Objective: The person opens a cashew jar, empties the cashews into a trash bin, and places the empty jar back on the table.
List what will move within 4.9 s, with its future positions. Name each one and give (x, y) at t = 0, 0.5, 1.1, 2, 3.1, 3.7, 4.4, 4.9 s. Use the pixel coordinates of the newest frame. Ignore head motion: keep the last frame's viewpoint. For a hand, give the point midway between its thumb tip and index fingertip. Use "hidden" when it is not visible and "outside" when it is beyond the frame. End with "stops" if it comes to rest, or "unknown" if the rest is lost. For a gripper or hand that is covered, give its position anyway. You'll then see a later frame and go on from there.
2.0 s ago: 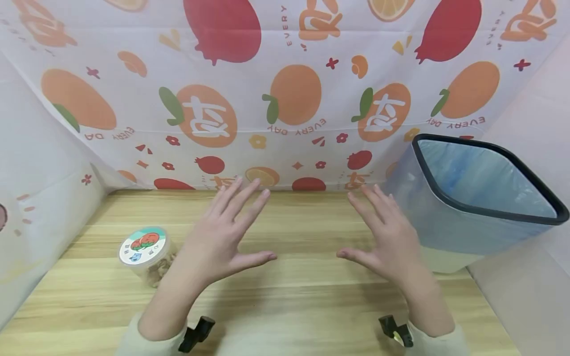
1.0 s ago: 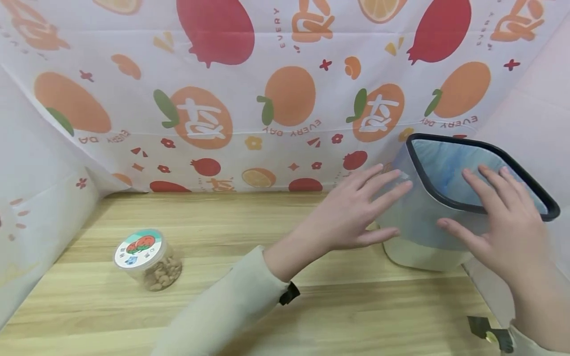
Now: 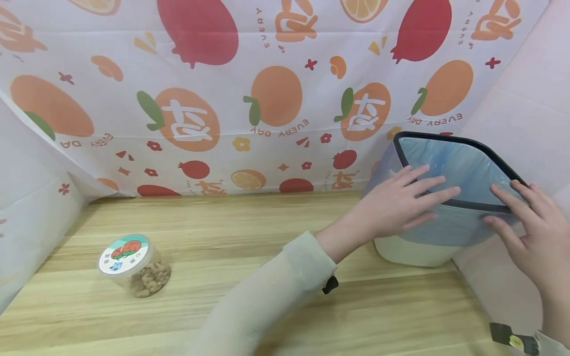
trash bin with blue liner: (443, 200) (441, 200) (424, 201) (384, 202) (358, 202) (337, 199) (316, 197) (299, 196)
left hand: (435, 206) (421, 197) (400, 200) (359, 204) (328, 205) (305, 203) (277, 202) (261, 201)
right hand: (479, 204) (477, 201) (454, 202) (411, 203) (380, 202) (357, 198) (330, 196) (311, 192)

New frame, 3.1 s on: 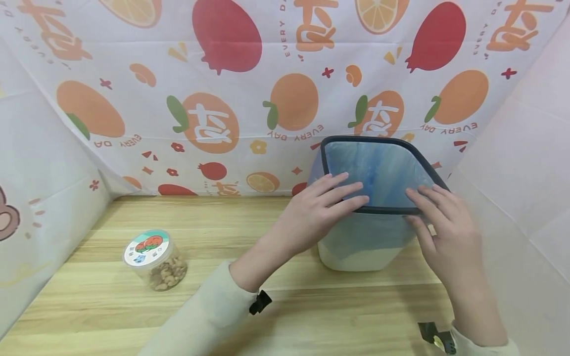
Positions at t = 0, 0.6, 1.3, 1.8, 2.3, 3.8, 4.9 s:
trash bin with blue liner: (372, 204) (352, 201) (331, 198) (315, 197) (300, 191) (284, 190) (283, 188)
left hand: (342, 206) (320, 203) (294, 201) (279, 200) (261, 194) (234, 191) (151, 238)
right hand: (393, 204) (371, 200) (345, 197) (327, 193) (308, 188) (282, 185) (204, 266)

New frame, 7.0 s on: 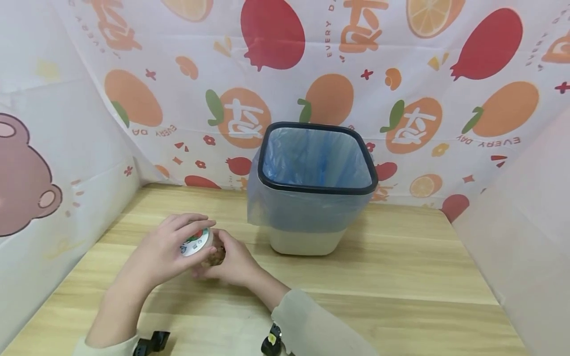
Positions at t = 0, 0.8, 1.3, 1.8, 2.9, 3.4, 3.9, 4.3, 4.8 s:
clear plastic cashew jar: (212, 252) (272, 266) (312, 263) (314, 267) (310, 268) (306, 267) (306, 264) (308, 266) (310, 272)
round jar lid with printed label: (194, 241) (252, 259) (292, 257) (297, 261) (290, 260) (287, 257) (287, 252) (288, 253) (286, 260)
left hand: (197, 239) (255, 259) (291, 259) (294, 256) (290, 254) (288, 253) (286, 242) (286, 248) (281, 261)
right hand: (180, 252) (235, 264) (273, 263) (277, 266) (276, 264) (273, 265) (276, 258) (276, 262) (279, 269)

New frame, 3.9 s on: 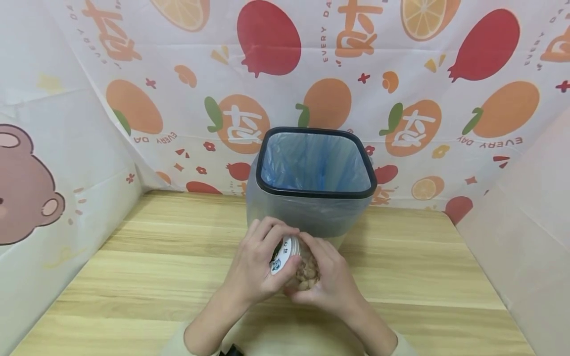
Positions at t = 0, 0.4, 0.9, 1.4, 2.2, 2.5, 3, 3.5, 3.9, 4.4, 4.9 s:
clear plastic cashew jar: (304, 268) (305, 270) (306, 276) (303, 269) (304, 277) (304, 272) (306, 279) (306, 274) (305, 273) (307, 279) (307, 272)
round jar lid with printed label: (282, 255) (280, 255) (275, 264) (275, 254) (275, 262) (275, 257) (276, 266) (277, 261) (276, 260) (277, 267) (276, 259)
left hand: (284, 246) (285, 252) (279, 265) (279, 253) (279, 264) (278, 259) (279, 271) (279, 266) (278, 264) (281, 271) (279, 263)
right hand: (275, 262) (275, 266) (278, 273) (275, 267) (277, 273) (276, 270) (278, 277) (278, 273) (277, 271) (280, 276) (277, 270)

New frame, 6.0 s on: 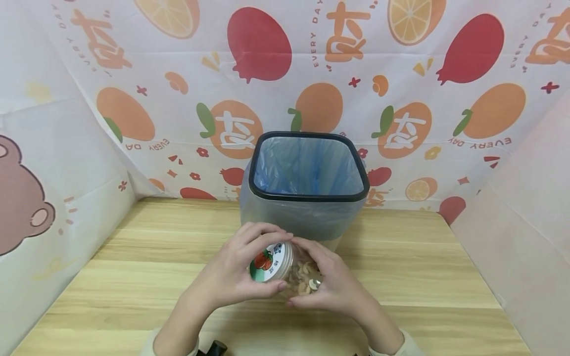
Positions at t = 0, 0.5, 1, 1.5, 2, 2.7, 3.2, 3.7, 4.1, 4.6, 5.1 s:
clear plastic cashew jar: (300, 273) (301, 285) (299, 276) (298, 274) (299, 279) (298, 271) (302, 276) (300, 270) (300, 271) (301, 277) (298, 270)
left hand: (273, 263) (275, 277) (273, 267) (272, 266) (272, 270) (270, 261) (273, 272) (271, 263) (271, 267) (272, 273) (271, 261)

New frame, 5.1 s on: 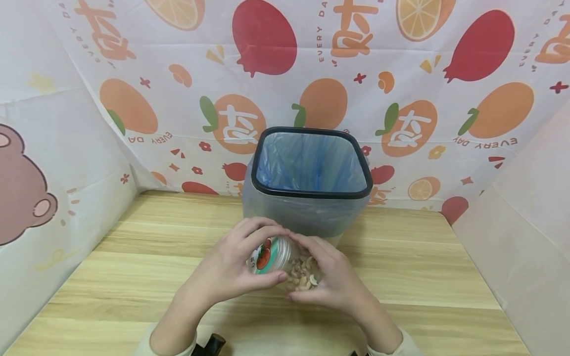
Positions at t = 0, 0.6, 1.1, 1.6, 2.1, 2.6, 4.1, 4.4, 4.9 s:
clear plastic cashew jar: (299, 267) (304, 271) (304, 270) (303, 266) (306, 261) (307, 254) (314, 249) stops
round jar lid with printed label: (268, 255) (272, 262) (270, 260) (264, 254) (259, 251) (243, 255) (210, 257) (208, 256) (204, 257)
left hand: (273, 257) (274, 271) (272, 266) (267, 259) (265, 258) (247, 262) (211, 259) (209, 259) (203, 262)
right hand: (272, 268) (278, 273) (277, 271) (277, 267) (284, 262) (289, 258) (298, 252) stops

